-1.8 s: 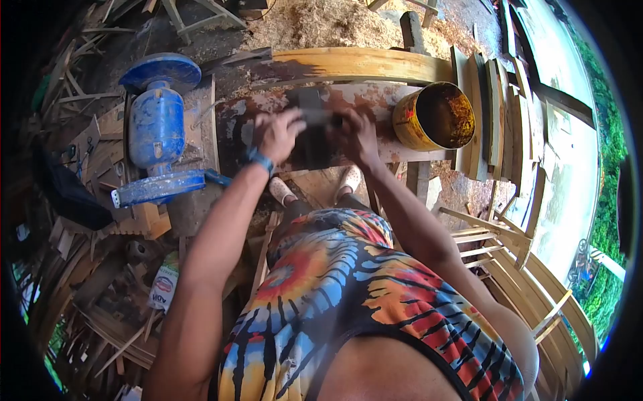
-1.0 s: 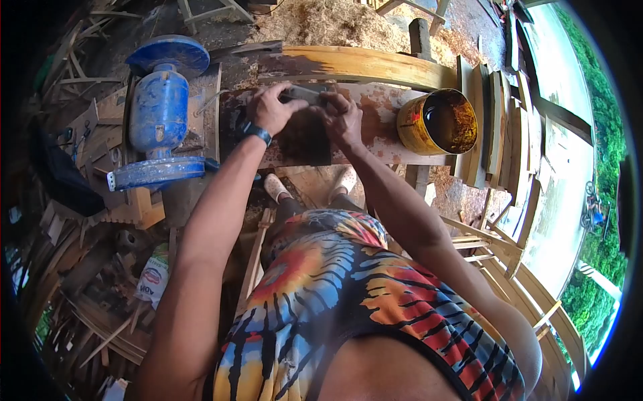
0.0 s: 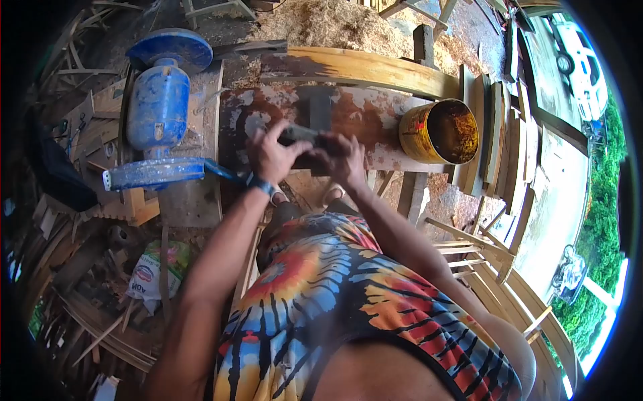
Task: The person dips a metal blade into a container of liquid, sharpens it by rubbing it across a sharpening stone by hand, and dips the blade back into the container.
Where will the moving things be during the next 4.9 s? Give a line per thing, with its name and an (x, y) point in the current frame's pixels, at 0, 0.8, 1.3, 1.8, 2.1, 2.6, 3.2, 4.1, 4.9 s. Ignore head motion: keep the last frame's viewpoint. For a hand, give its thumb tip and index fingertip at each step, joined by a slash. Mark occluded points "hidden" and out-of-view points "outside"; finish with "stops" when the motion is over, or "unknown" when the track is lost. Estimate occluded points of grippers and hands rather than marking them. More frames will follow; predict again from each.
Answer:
dark metal planer blade: (305, 135) (303, 133) (306, 137) (304, 115) (308, 139) (306, 114) (308, 114) (319, 139) (319, 134)
left hand: (309, 145)/(288, 122) (305, 142)/(281, 126) (313, 147)/(286, 132) (311, 125)/(285, 110) (315, 148)/(288, 134) (312, 123)/(286, 112) (310, 126)/(285, 115) (325, 147)/(301, 134) (325, 138)/(299, 123)
right hand: (311, 152)/(322, 134) (310, 148)/(320, 129) (313, 151)/(323, 130) (313, 131)/(321, 112) (317, 148)/(325, 130) (314, 129)/(320, 108) (316, 134)/(323, 116) (326, 149)/(336, 131) (328, 143)/(334, 126)

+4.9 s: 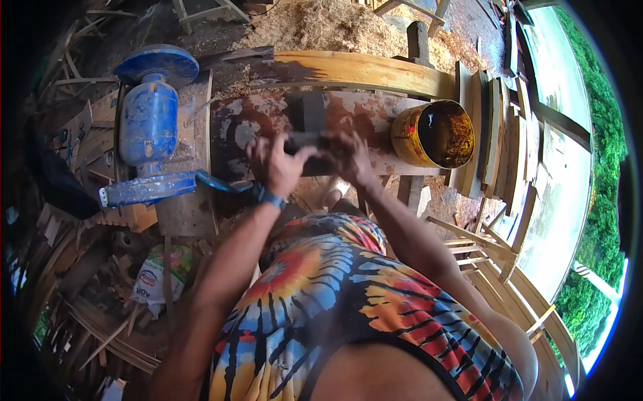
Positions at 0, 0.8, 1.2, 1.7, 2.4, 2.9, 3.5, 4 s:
dark metal planer blade: (307, 141) (302, 142) (302, 139) (315, 146) (316, 114) (325, 123) (329, 125) (328, 115)
left hand: (313, 146)/(287, 132) (308, 150)/(282, 139) (306, 147)/(282, 140) (310, 155)/(293, 146) (316, 130)/(301, 123) (320, 133)/(306, 125) (318, 135)/(309, 126) (322, 125)/(312, 116)
right hand: (317, 150)/(323, 132) (312, 153)/(318, 134) (314, 153)/(318, 131) (328, 164)/(327, 140) (329, 137)/(332, 114) (327, 135)/(337, 110) (331, 131)/(340, 109) (331, 123)/(347, 100)

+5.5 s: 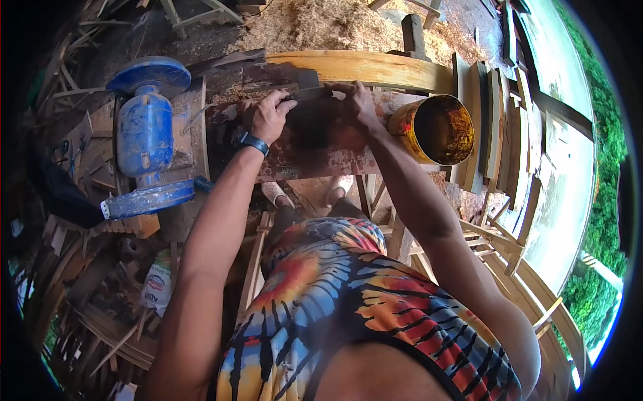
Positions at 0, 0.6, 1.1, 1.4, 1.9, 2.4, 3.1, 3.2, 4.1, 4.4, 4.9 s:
dark metal planer blade: (309, 94) (301, 122) (301, 122) (298, 124) (299, 150) (306, 168) (298, 130) (303, 156) (304, 157) (298, 127) (299, 150)
gray rectangular sharpening stone: (311, 110) (311, 110) (311, 110) (314, 113) (315, 131) (316, 139) stops
left hand: (297, 104)/(291, 98) (294, 134)/(275, 122) (296, 132)/(275, 125) (314, 149)/(297, 144) (331, 178)/(309, 181) (300, 178)/(286, 161) (289, 142)/(275, 133) (296, 167)/(281, 157) (302, 168)/(284, 152) (293, 138)/(275, 122) (295, 160)/(280, 144)
right hand: (325, 108)/(331, 94) (315, 129)/(318, 112) (314, 130)/(316, 112) (315, 132)/(320, 111) (313, 159)/(319, 141) (318, 178)/(324, 158) (308, 143)/(313, 125) (312, 163)/(316, 146) (313, 166)/(320, 145) (304, 141)/(314, 121) (306, 165)/(317, 144)

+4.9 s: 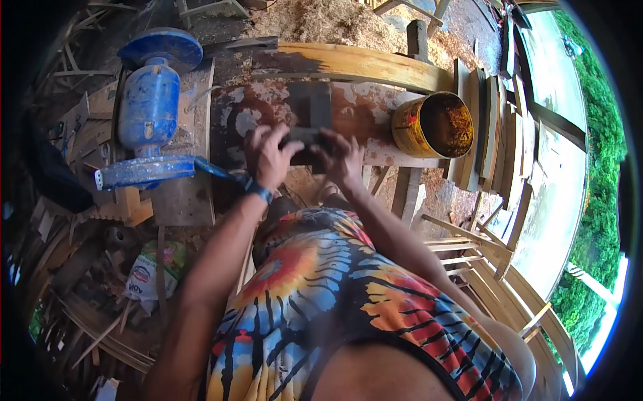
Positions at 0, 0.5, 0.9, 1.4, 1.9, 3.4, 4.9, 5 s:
dark metal planer blade: (304, 135) (305, 125) (312, 130) (317, 108) (325, 99) (416, 209) (406, 315) (407, 314)
left hand: (300, 145)/(286, 128) (302, 135)/(288, 117) (310, 140)/(297, 122) (314, 116)/(300, 101) (318, 105)/(310, 94) (339, 128)/(302, 105) (343, 132)/(310, 125) (342, 132)/(309, 125)
right hand: (311, 151)/(323, 131) (311, 141)/(323, 122) (317, 143)/(330, 125) (326, 120)/(336, 104) (335, 113)/(343, 99) (412, 219)/(420, 214) (400, 318)/(405, 321) (400, 318)/(405, 321)

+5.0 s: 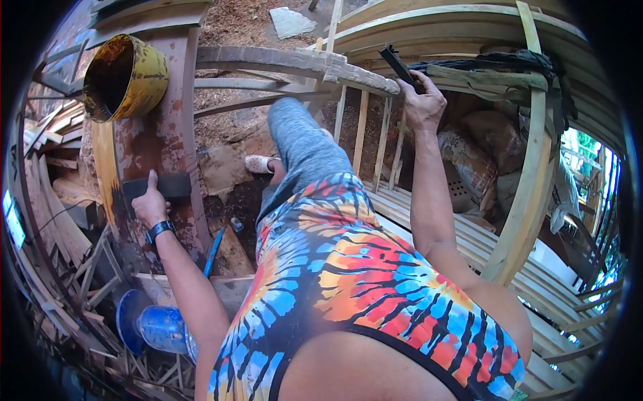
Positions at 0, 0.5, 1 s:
dark metal planer blade: (400, 67) (374, 62) outside
gray rectangular sharpening stone: (158, 188) (156, 189) (249, 66)
left hand: (154, 168)/(158, 196) (154, 172)/(151, 198) (253, 54)/(226, 77)
right hand: (402, 79)/(411, 71) (382, 76)/(387, 65) outside

